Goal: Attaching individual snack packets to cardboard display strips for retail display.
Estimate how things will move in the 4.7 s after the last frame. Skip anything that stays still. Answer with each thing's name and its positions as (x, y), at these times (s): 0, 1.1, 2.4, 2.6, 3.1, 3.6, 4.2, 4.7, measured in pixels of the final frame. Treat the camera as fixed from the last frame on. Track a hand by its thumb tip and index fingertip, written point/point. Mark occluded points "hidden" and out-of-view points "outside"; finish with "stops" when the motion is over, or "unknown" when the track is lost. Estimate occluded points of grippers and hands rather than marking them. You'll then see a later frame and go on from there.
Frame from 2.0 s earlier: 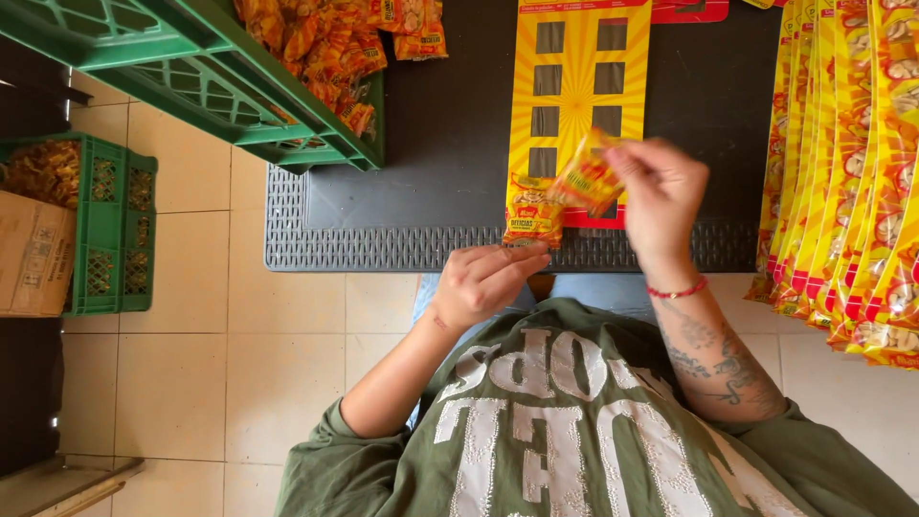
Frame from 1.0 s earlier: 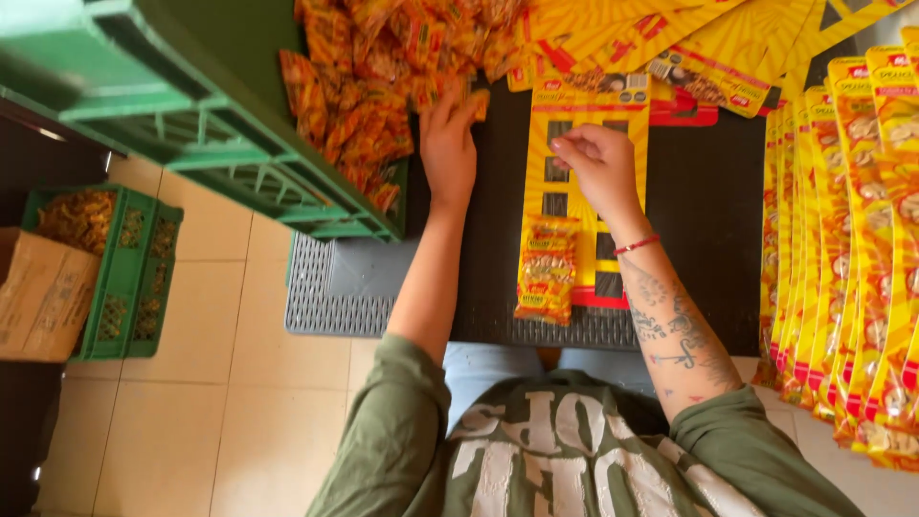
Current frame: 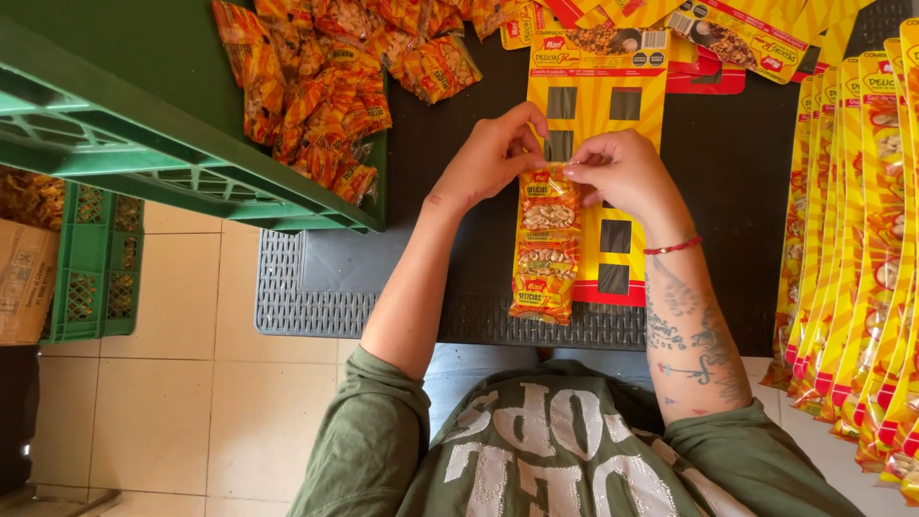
orange snack packet: (549, 201) (540, 228) stops
orange snack packet: (435, 68) (544, 145) (538, 191) stops
orange snack packet: hidden (419, 62) (548, 100) (562, 98) (573, 115) (537, 138) stops
orange snack packet: hidden hidden hidden hidden (435, 52) (452, 60) (606, 204) (607, 308)
left hand: (544, 164)/(544, 136) (529, 119)/(523, 104) (540, 113)/(542, 107) (546, 104)/(532, 70) (519, 109)/(512, 113) (458, 93)/(445, 51) (569, 213)/(554, 230) (586, 289)/(578, 267)
right hand: (567, 174)/(568, 174) (529, 168)/(542, 125) (551, 122)/(568, 129) (566, 124)/(568, 117) (613, 89)/(615, 93) (479, 175)/(519, 99) (628, 207)/(675, 185) (631, 336)/(656, 283)

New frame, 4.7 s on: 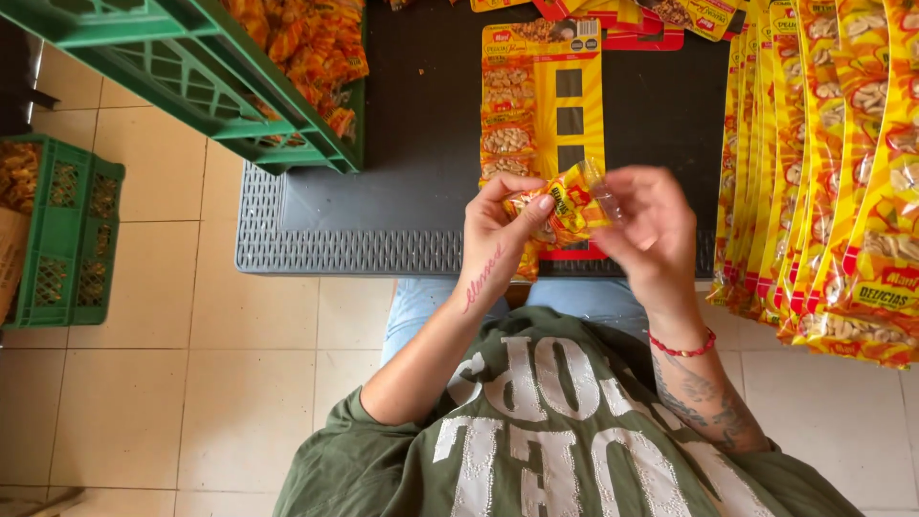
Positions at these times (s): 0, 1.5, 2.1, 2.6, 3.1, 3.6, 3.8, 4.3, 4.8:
orange snack packet: (567, 205) (581, 256) stops
orange snack packet: hidden (560, 187) (583, 219) (578, 236) (578, 215) stops
orange snack packet: hidden hidden hidden hidden hidden (331, 77) (565, 182) (577, 206) (596, 177)
left hand: (550, 199)/(544, 184) (562, 168)/(562, 172) (570, 192)/(576, 151) (563, 212)/(563, 214) (408, 95)/(380, 17) (369, 54)/(384, 15) (563, 179)/(567, 202) (561, 193)/(550, 184) (504, 174)/(512, 190)
right hand: (588, 224)/(609, 181) (559, 204)/(580, 148) (590, 212)/(592, 227) (589, 225)/(597, 216) (581, 200)/(587, 214) (614, 182)/(613, 191) (600, 187)/(581, 195) (580, 223)/(601, 204) (600, 147)/(595, 139)

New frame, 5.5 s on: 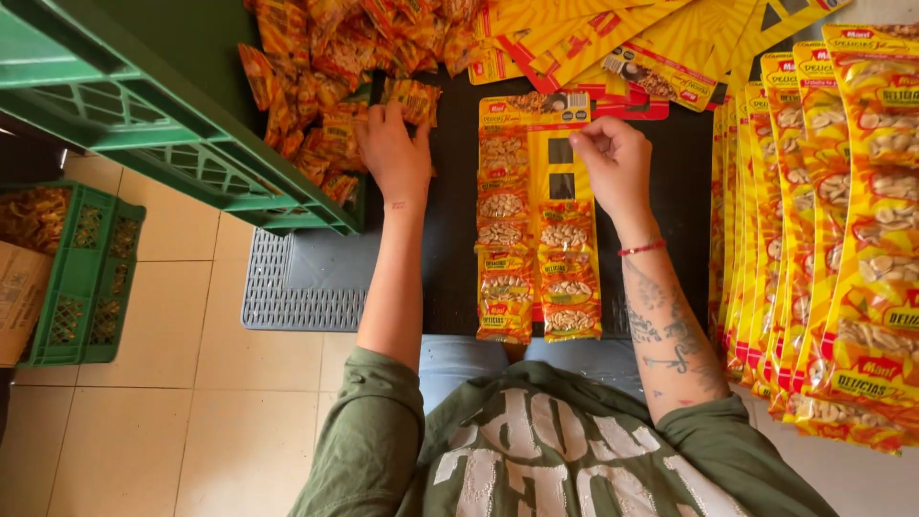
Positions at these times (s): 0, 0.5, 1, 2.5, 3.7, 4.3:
orange snack packet: (385, 136) (537, 139) (569, 131) (554, 187) stops
orange snack packet: (414, 101) (414, 101) (414, 101) (410, 103) (560, 153) (552, 151)
orange snack packet: hidden (351, 137) (351, 137) (351, 137) (351, 137) (362, 113)
left hand: (419, 123)/(402, 112) (521, 114)/(513, 99) (548, 148)/(529, 144) (422, 124)/(422, 108) (463, 102)/(464, 91) (361, 134)/(357, 94)
right hand: (571, 136)/(575, 139) (541, 152)/(534, 121) (594, 120)/(586, 116) (549, 153)/(554, 162) (575, 133)/(590, 123) (544, 142)/(571, 108)

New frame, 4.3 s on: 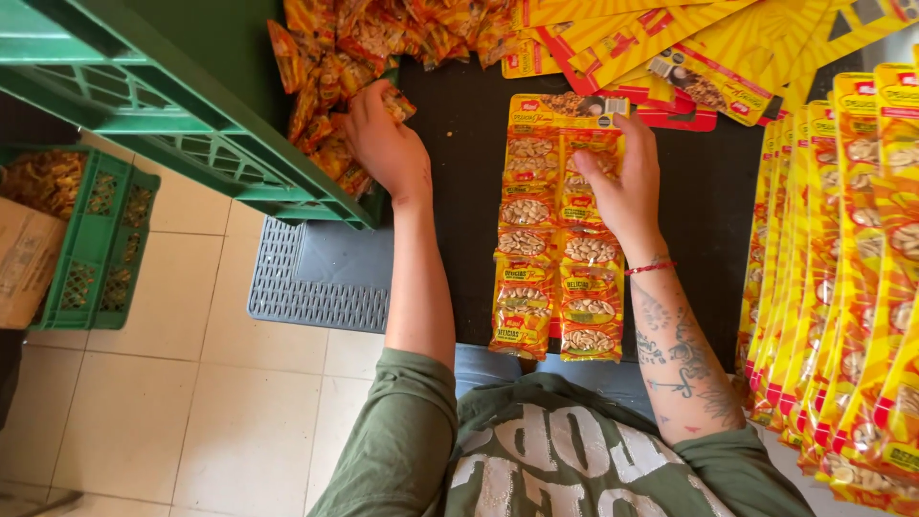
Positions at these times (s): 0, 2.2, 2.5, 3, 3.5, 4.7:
yellow cardboard display strip: (563, 218) outside stops
orange snack packet: (391, 105) (766, 301) (590, 191) (416, 126) stops
left hand: (387, 126)/(386, 84) (821, 312)/(837, 218) (589, 199)/(597, 165) (565, 95)/(564, 66) (689, 22)/outside (517, 164)/(521, 191)
right hand: (581, 151)/(614, 117) outside (626, 252)/(649, 242) (714, 25)/(732, 30) (714, 11)/outside (673, 63)/(661, 58)

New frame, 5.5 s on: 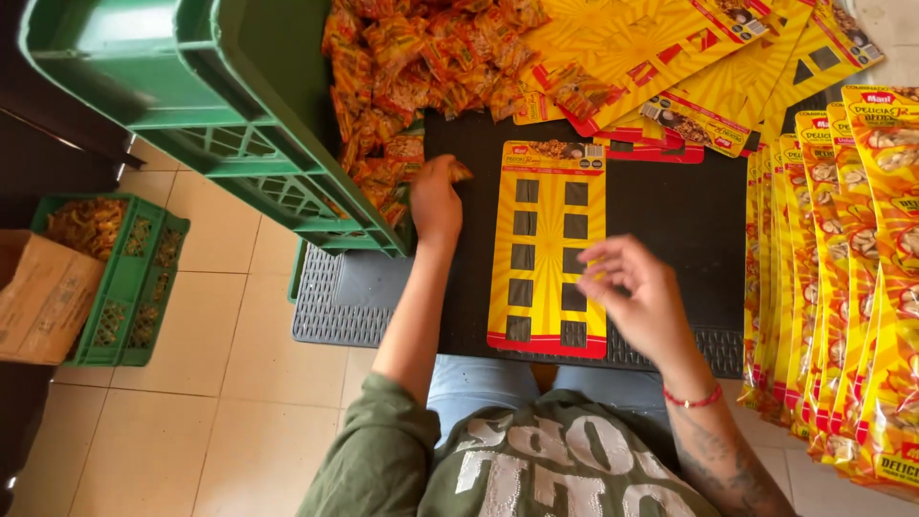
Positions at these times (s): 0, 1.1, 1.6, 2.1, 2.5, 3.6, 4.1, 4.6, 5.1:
orange snack packet: (454, 171) (562, 336) (516, 335) (546, 333) stops
orange snack packet: hidden hidden hidden (408, 147) (481, 202) (536, 288) stops
orange snack packet: hidden hidden hidden hidden hidden hidden (395, 188) (562, 250) (572, 285)
left hand: (446, 181)/(450, 156) (577, 343)/(562, 311) (517, 311)/(502, 311) (433, 178)/(421, 146) (459, 203)/(460, 176) (489, 228)/(471, 199) (422, 211)/(426, 181) (551, 263)/(560, 236) (524, 257)/(550, 261)
right hand: (578, 279)/(588, 250) (570, 312)/(601, 276) (544, 315)/(553, 294) (536, 358)/(524, 335) (540, 313)/(556, 267) (514, 318)/(513, 283) (515, 330)/(524, 277) (589, 248)/(554, 238) (580, 279)/(572, 285)

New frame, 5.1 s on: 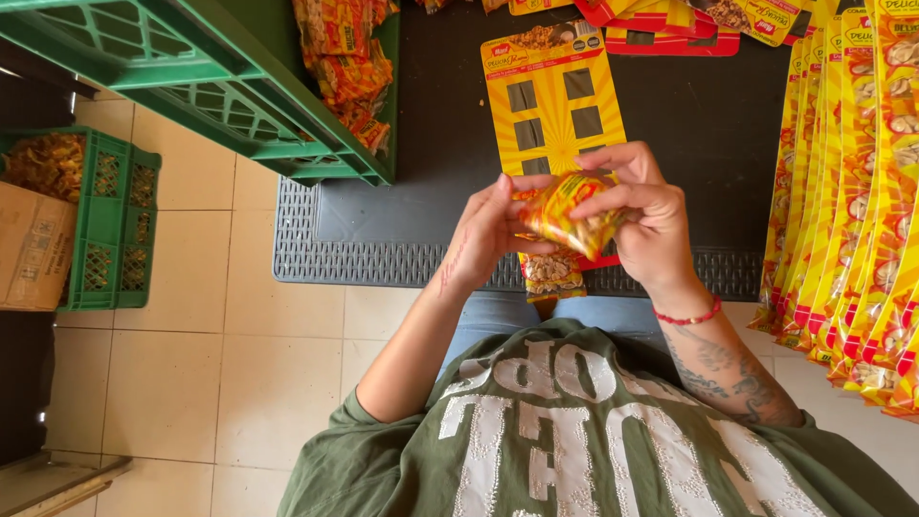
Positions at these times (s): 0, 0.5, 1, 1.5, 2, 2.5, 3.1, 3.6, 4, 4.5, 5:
orange snack packet: (574, 211) (564, 203) (536, 192) (534, 197) (532, 201) (532, 201) (532, 201) (532, 201) (532, 201) hidden hidden
orange snack packet: hidden hidden hidden (343, 17) (474, 96) (529, 204) (519, 161) (524, 154) (524, 154) hidden hidden
orange snack packet: hidden hidden hidden hidden (355, 67) (355, 67) (355, 67) (516, 77) (513, 104) stops
left hand: (519, 181)/(550, 185) (538, 208)/(537, 210) (509, 170)/(500, 180) (564, 212)/(548, 177) (464, 126)/(475, 121) (521, 169)/(517, 177) (450, 95)/(428, 65) (548, 144)/(520, 92) (470, 162)/(467, 148) (571, 303)/(573, 245) (540, 246)/(540, 229)
right hand: (584, 205)/(575, 212) (588, 202)/(600, 187) (550, 154)/(570, 130) (373, 34)/(391, 21) (495, 132)/(504, 133) (541, 150)/(545, 139) (519, 142)/(523, 136) (539, 98)/(537, 84) (530, 79)/(531, 66) (394, 98)/(389, 60) (404, 89)/(375, 50)

